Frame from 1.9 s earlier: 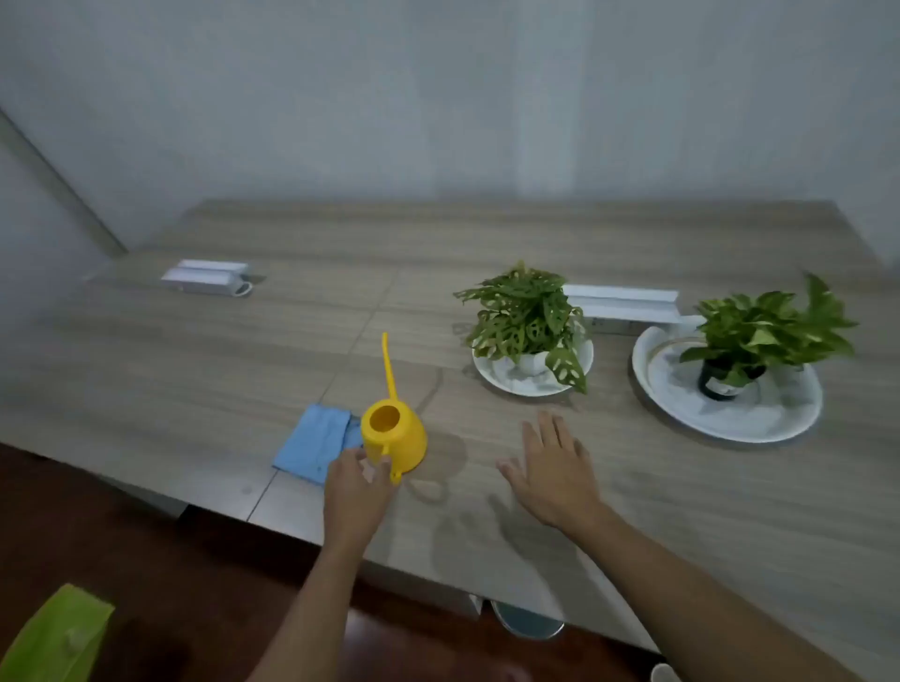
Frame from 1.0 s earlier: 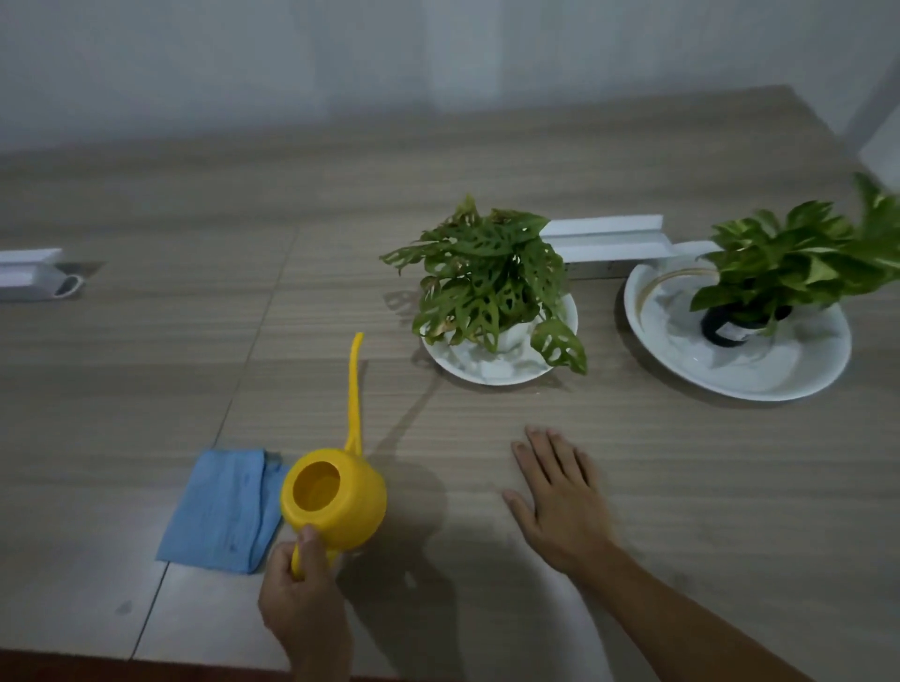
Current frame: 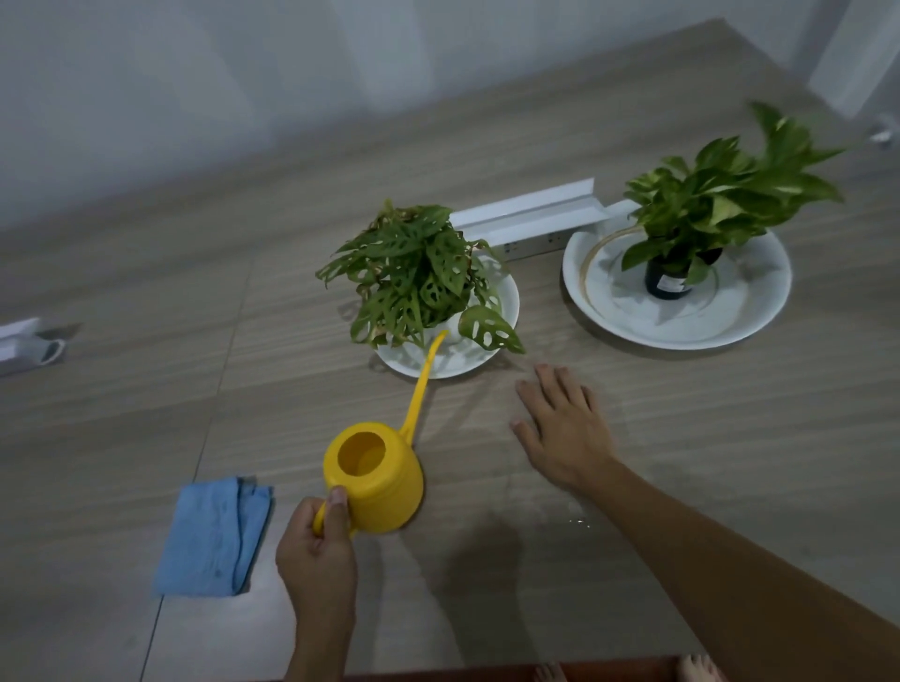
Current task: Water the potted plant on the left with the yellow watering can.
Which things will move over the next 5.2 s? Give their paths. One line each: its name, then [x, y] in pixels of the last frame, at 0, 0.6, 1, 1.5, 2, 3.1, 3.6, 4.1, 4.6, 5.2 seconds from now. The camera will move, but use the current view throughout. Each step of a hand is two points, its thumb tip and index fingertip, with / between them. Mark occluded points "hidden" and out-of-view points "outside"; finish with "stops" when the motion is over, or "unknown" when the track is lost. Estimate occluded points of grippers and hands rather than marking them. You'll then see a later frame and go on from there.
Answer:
yellow watering can: [375, 475] [358, 452] [355, 437] [346, 428] [339, 417] [330, 404] [325, 398] [315, 390] [313, 385] [311, 376]
left hand: [337, 489]/[341, 529] [317, 454]/[327, 492] [311, 431]/[320, 468] [304, 407]/[301, 453] [298, 389]/[289, 434] [293, 362]/[282, 409] [287, 355]/[274, 402] [281, 340]/[271, 383] [284, 331]/[276, 370] [286, 318]/[273, 356]
right hand: [516, 415]/[522, 379] [530, 394]/[536, 352] [530, 392]/[536, 350] [529, 390]/[535, 349] [529, 389]/[535, 348] [530, 390]/[535, 350] [503, 403]/[509, 361] stops

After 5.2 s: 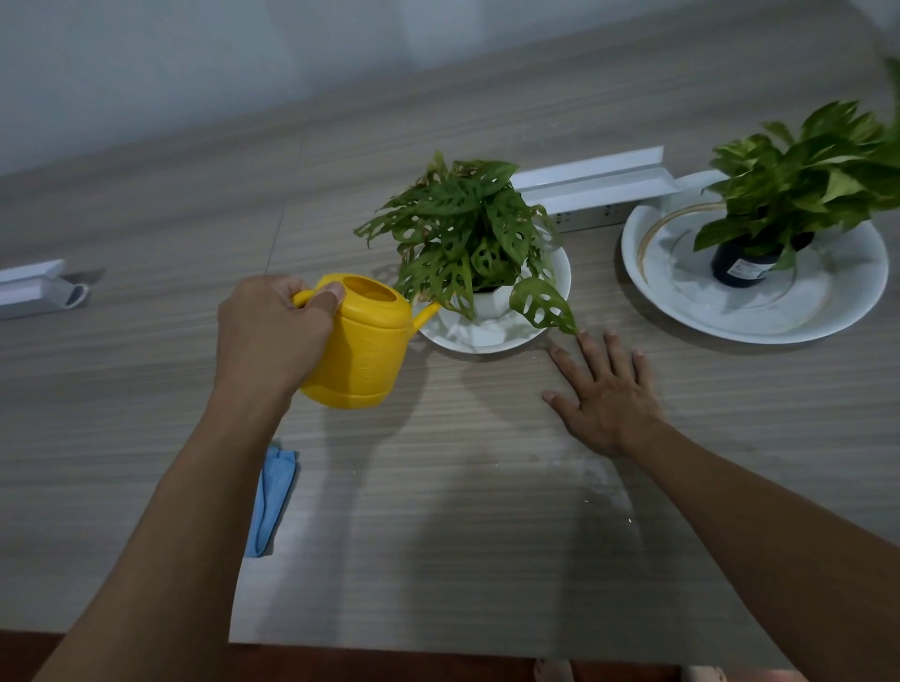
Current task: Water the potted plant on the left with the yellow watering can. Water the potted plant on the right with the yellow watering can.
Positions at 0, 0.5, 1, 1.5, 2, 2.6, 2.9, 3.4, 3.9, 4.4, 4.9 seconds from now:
yellow watering can: [360, 342] [358, 337] [354, 336] [353, 335] [354, 335] [344, 434] [347, 449] [548, 398] [694, 347] [698, 308] [700, 287]
left hand: [337, 275]/[322, 316] [338, 269]/[316, 313] [333, 264]/[319, 299] [333, 261]/[317, 296] [334, 259]/[322, 297] [285, 428]/[292, 459] [278, 450]/[282, 498] [480, 384]/[475, 438] [663, 310]/[612, 368] [660, 264]/[640, 311] [685, 218]/[636, 272]
right hand: [549, 387]/[558, 341] [548, 387]/[557, 341] [548, 388]/[557, 343] [548, 387]/[557, 343] [548, 388]/[557, 343] [566, 391]/[577, 341] [638, 404]/[647, 364] [804, 411]/[823, 389] [803, 406]/[814, 367] stops

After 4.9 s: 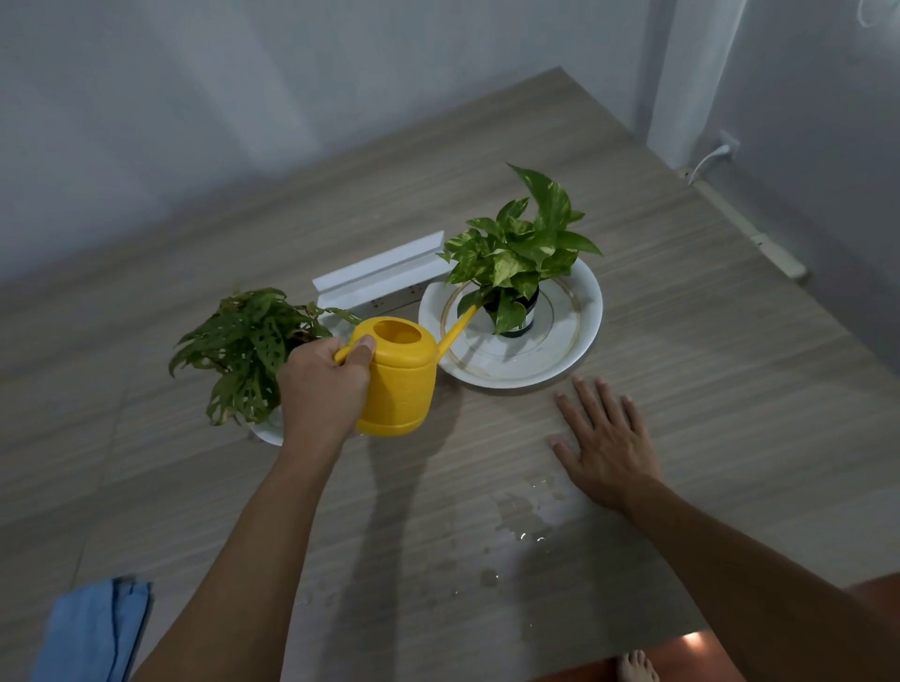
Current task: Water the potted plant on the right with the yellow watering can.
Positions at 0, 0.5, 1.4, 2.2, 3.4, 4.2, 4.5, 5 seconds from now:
yellow watering can: [395, 377] [394, 375] [373, 372] [340, 284] [322, 288] stops
left hand: [363, 331]/[344, 376] [359, 327]/[341, 372] [325, 321]/[320, 367] [310, 200]/[294, 229] [292, 195]/[252, 203] [293, 193]/[256, 203] [291, 189]/[252, 198] [291, 186]/[261, 199]

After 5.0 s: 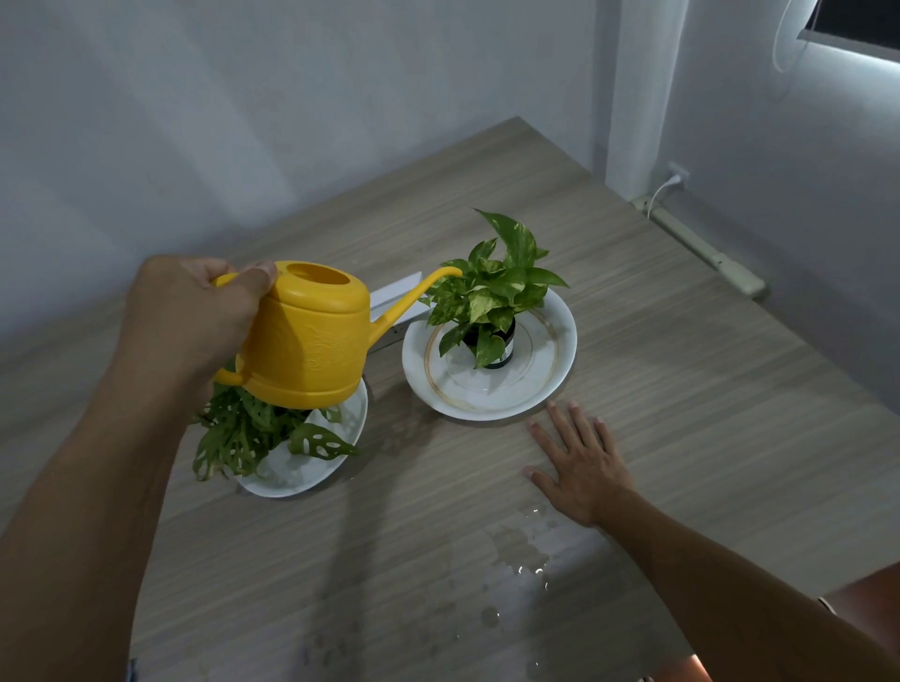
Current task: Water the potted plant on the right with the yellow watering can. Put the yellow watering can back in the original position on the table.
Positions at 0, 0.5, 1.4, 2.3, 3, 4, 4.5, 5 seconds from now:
yellow watering can: [308, 335] [310, 334] [311, 331] [313, 327] [315, 344] outside outside outside
left hand: [273, 248]/[244, 259] [274, 249]/[244, 259] [281, 243]/[272, 274] [279, 239]/[263, 256] [247, 280]/[258, 313] outside outside outside
right hand: [527, 464]/[535, 416] [527, 463]/[535, 414] [527, 463]/[535, 415] [527, 464]/[535, 416] [527, 462]/[535, 414] [345, 603]/[365, 535] outside/[247, 600] [196, 672]/[223, 593]

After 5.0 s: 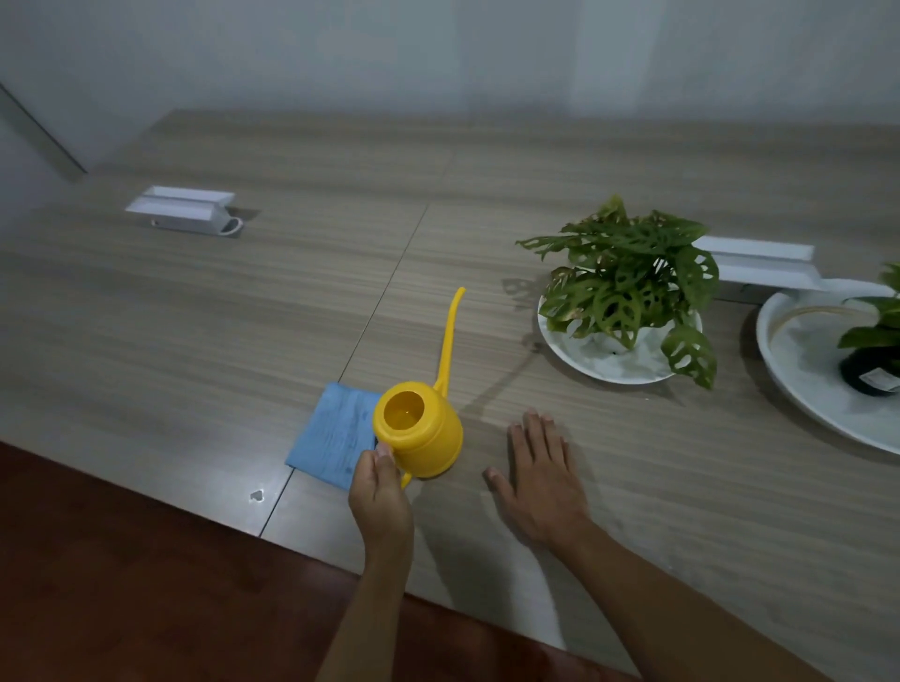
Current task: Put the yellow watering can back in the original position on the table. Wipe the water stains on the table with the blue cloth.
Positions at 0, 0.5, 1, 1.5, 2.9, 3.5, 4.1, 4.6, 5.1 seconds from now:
yellow watering can: [419, 429] [428, 425] [433, 426] stops
blue cloth: [337, 436] [337, 436] [337, 436] [337, 436] [360, 427] [284, 443] [603, 446] [762, 548] [771, 563]
left hand: [382, 447]/[396, 474] [397, 446]/[406, 471] [407, 444]/[412, 475] [324, 500]/[327, 501] [305, 444]/[293, 442] [215, 490]/[204, 479] [599, 507]/[593, 494] [779, 572]/[752, 534] outside/[888, 587]
right hand: [492, 464]/[518, 419] [488, 471]/[512, 428] [487, 470]/[512, 429] [490, 498]/[519, 449] [355, 459]/[369, 424] [292, 487]/[282, 448] [694, 530]/[681, 477] outside outside

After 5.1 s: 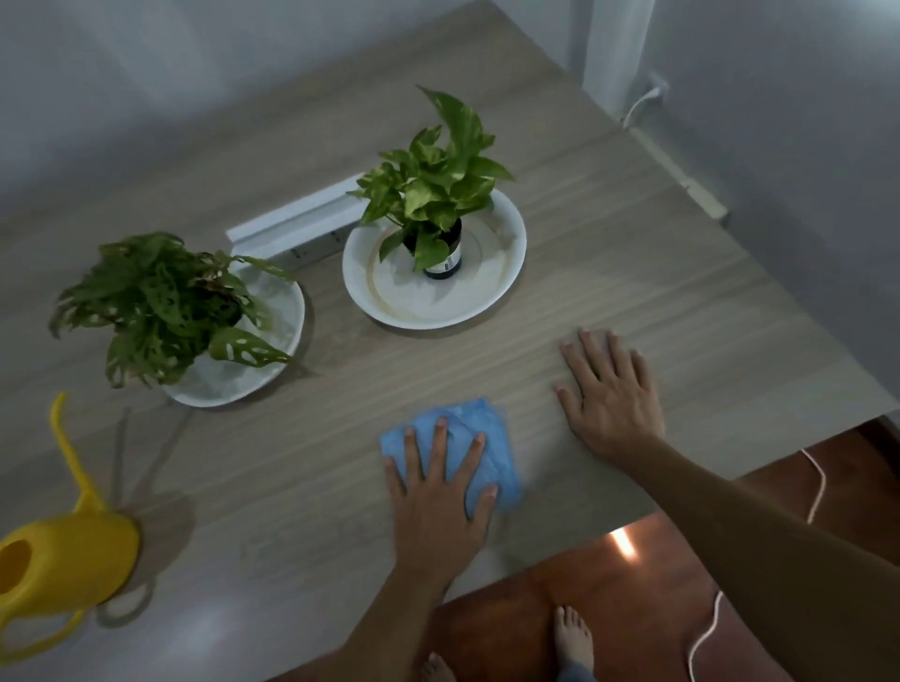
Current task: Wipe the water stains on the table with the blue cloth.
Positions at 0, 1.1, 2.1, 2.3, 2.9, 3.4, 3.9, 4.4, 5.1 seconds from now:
blue cloth: [453, 450] [485, 478] [460, 480] [435, 418] [307, 483] [230, 496] [229, 493] [209, 471] [299, 526]
left hand: [490, 483]/[473, 435] [530, 508]/[503, 457] [495, 510]/[480, 461] [461, 444]/[447, 405] [335, 503]/[318, 467] [260, 513]/[243, 478] [252, 513]/[239, 477] [231, 491]/[217, 457] [333, 553]/[318, 508]
right hand: [563, 384]/[571, 346] [562, 390]/[575, 347] [562, 388]/[572, 346] [556, 399]/[563, 354] [434, 445]/[437, 399] [419, 458]/[425, 411] stops

